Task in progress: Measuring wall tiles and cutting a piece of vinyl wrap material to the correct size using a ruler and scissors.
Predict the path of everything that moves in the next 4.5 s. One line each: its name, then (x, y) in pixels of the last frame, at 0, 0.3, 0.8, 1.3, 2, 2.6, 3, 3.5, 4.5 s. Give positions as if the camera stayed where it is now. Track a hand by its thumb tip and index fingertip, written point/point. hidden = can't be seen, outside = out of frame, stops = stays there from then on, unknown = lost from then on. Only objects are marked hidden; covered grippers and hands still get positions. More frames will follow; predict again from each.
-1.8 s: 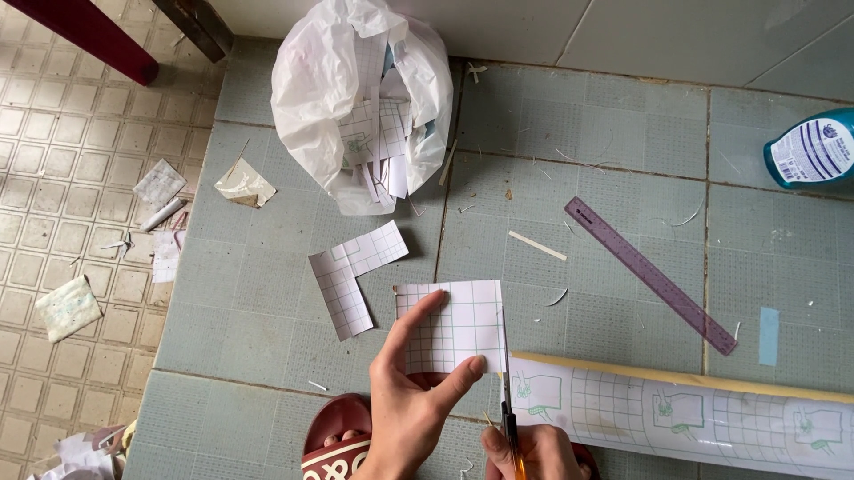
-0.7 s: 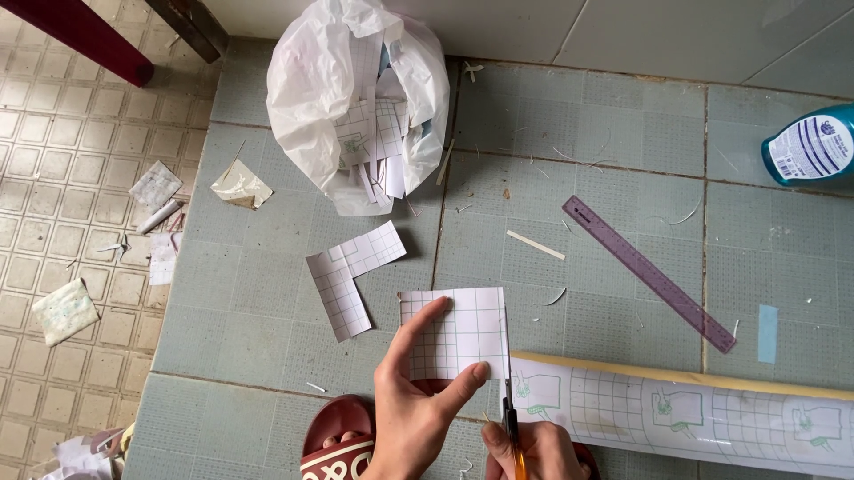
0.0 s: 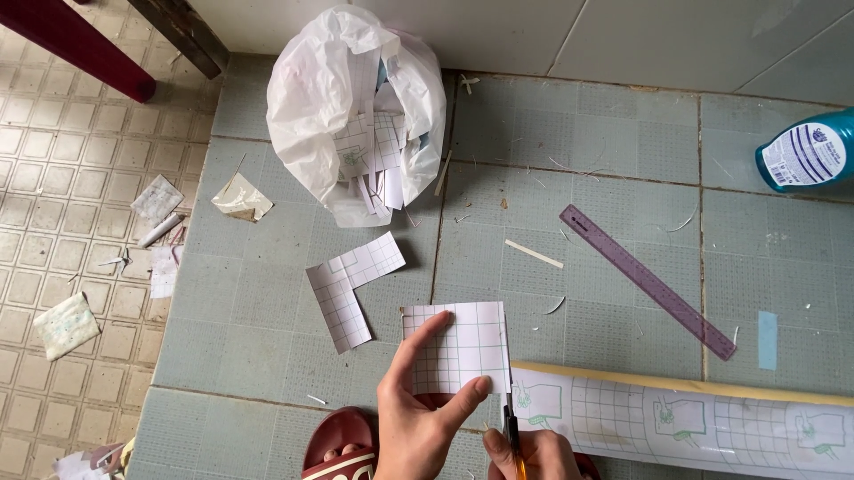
square vinyl piece, yellow with grid backing: (458, 347) (457, 346) (457, 346) (457, 348) (453, 347) (464, 361) (471, 371) stops
orange-handled scissors: (511, 413) (510, 413) (510, 412) (509, 411) (507, 404) (516, 405) (522, 403) (523, 403) (623, 357)
left hand: (492, 387)/(450, 319) (491, 386)/(451, 319) (491, 387)/(450, 320) (490, 389)/(451, 320) (488, 387)/(447, 321) (490, 402)/(458, 331) (496, 409)/(469, 343) (496, 412)/(471, 344) (481, 402)/(404, 316)
right hand: (492, 437)/(507, 439) (487, 430)/(494, 468) (489, 429)/(495, 468) (489, 429)/(492, 456) (486, 426)/(493, 471) (500, 418)/outside (502, 413)/(507, 478) (500, 412)/(508, 477) (583, 366)/(558, 396)

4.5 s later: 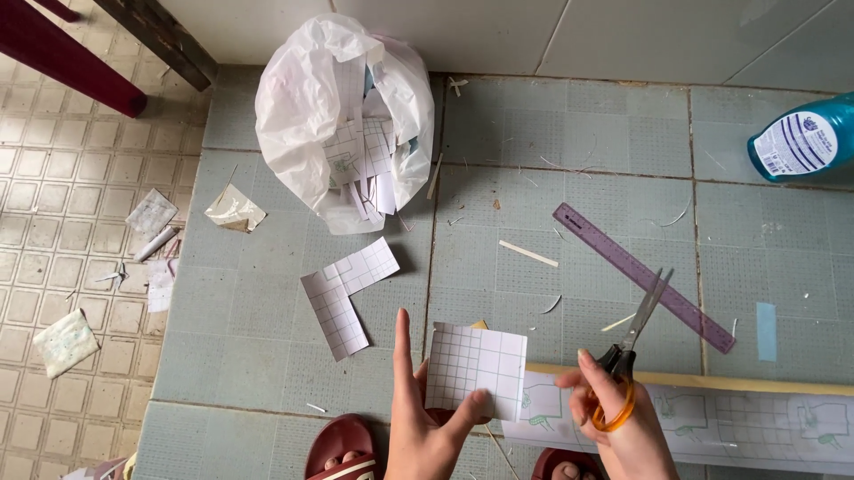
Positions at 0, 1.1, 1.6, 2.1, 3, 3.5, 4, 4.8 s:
square vinyl piece, yellow with grid backing: (476, 371) (487, 407) (463, 385) (479, 376) (446, 354) (426, 329) (433, 336) (434, 332)
orange-handled scissors: (627, 349) (626, 339) (600, 255) (569, 355) (565, 378) (512, 425) (507, 415) (511, 412)
left hand: (482, 398)/(403, 314) (476, 368)/(481, 385) (457, 393)/(455, 333) (471, 372)/(449, 306) (472, 388)/(450, 327) (462, 361)/(425, 305) (468, 366)/(432, 308) (471, 362)/(434, 304)
right hand: (587, 359)/(562, 390) (679, 331)/(594, 359) (589, 288)/(626, 281) (521, 386)/(528, 388) (511, 404)/(502, 400) (498, 451)/outside (492, 438)/outside (500, 431)/(506, 476)

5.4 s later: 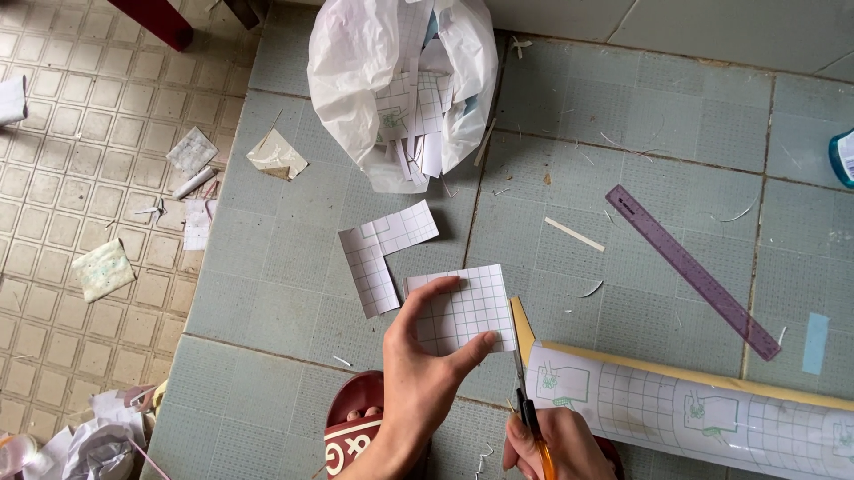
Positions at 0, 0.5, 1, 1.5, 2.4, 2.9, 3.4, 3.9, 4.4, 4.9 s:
square vinyl piece, yellow with grid backing: (460, 311) (460, 313) (459, 313) (462, 315) (464, 319) (464, 321) (468, 328) (472, 327) (475, 332) (474, 337)
left hand: (497, 345)/(462, 283) (498, 346)/(462, 286) (499, 347)/(460, 285) (499, 351)/(463, 287) (499, 354)/(468, 290) (498, 357)/(469, 294) (502, 366)/(473, 301) (506, 366)/(474, 302) (506, 370)/(479, 306) (505, 377)/(479, 312)
right hand: (508, 416)/(516, 467) (510, 417)/(511, 454) (505, 422)/(518, 479) (501, 425)/outside (500, 420)/(516, 476) (500, 414)/(515, 468) (499, 406)/(509, 462) (498, 410)/(510, 462) (499, 406)/(511, 458) (498, 408)/(503, 445)

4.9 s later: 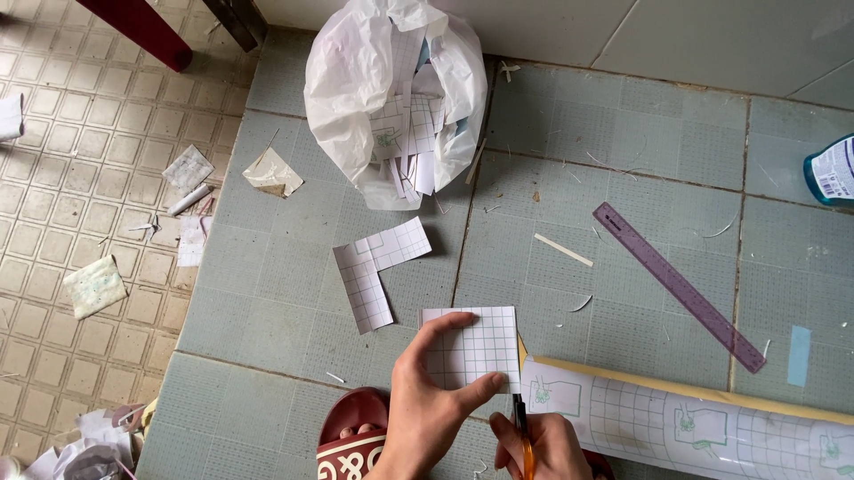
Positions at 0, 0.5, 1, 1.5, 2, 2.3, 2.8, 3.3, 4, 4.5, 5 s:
square vinyl piece, yellow with grid backing: (471, 349) (470, 353) (470, 354) (468, 348) (483, 336) (501, 344) (479, 365) (489, 377) (465, 321) stops
orange-handled scissors: (519, 403) (519, 401) (519, 398) (525, 383) (606, 339) (603, 422) (633, 369) (596, 339) (547, 438) (537, 433) (534, 428)
left hand: (502, 390)/(476, 324) (497, 391)/(474, 327) (496, 393)/(475, 330) (486, 361)/(470, 318) (472, 360)/(463, 301) (452, 345)/(480, 324) (468, 358)/(477, 325) (504, 415)/(492, 340) (493, 353)/(465, 303) stops
right hand: (496, 421)/(502, 459) (492, 416)/(506, 463) (492, 413)/(505, 457) (499, 400)/(508, 448) (542, 362)/(537, 364) (551, 406)/(551, 393) (559, 386)/(556, 359) (532, 354)/(526, 341) (540, 477)/outside (532, 479)/outside (523, 472)/outside

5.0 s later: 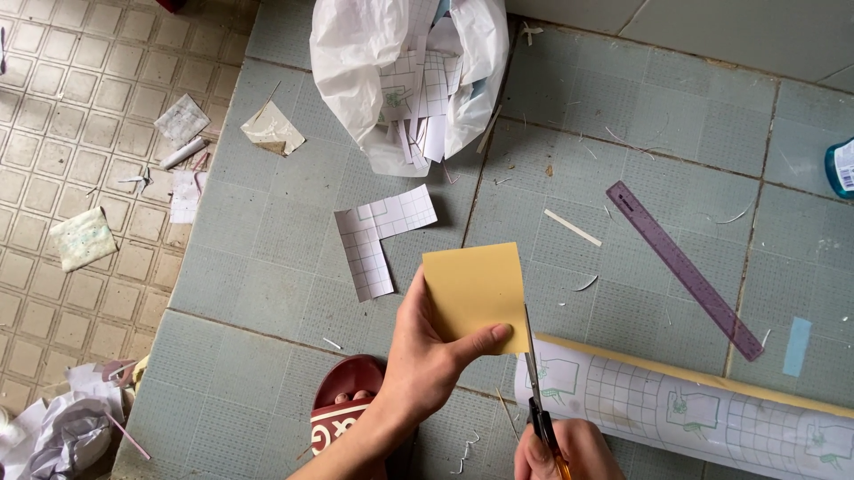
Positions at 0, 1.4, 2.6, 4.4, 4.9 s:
square vinyl piece, yellow with grid backing: (475, 299) (476, 303) (486, 306) (488, 303) (496, 316)
orange-handled scissors: (538, 405) (535, 407) (548, 412) hidden (629, 380)

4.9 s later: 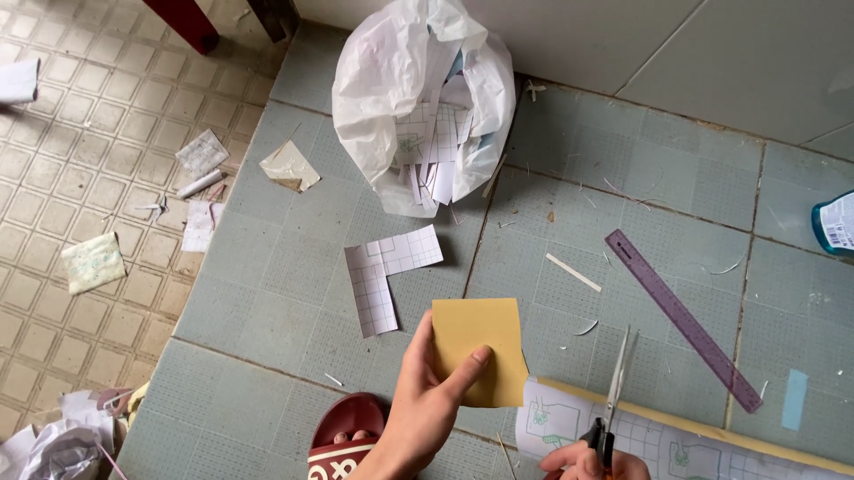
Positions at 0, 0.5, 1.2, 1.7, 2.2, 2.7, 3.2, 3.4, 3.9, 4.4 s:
square vinyl piece, yellow with grid backing: (478, 351) (457, 321) (504, 379) (572, 392) (496, 382) (460, 376) (503, 404) (524, 388) (516, 386) (506, 379)
orange-handled scissors: (606, 421) (644, 360) (588, 399) (664, 377) (548, 378) (557, 308) stops
left hand: (483, 354)/(476, 319) (456, 353)/(438, 304) (462, 355)/(462, 317) (413, 326)/(487, 325) (493, 387)/(484, 355) (457, 379)/(444, 333) (480, 390)/(476, 352) (470, 367)/(461, 352) (471, 366)/(484, 370) (484, 387)/(475, 354)
right hand: (586, 454)/(553, 472) (626, 401)/(662, 391) (545, 423)/(554, 415) (641, 397)/(656, 393) (531, 411)/(544, 403) (584, 335)/(585, 317) (523, 406)/(515, 383) (541, 392)/(534, 371) (541, 391)/(529, 370) (491, 424)/(507, 369)

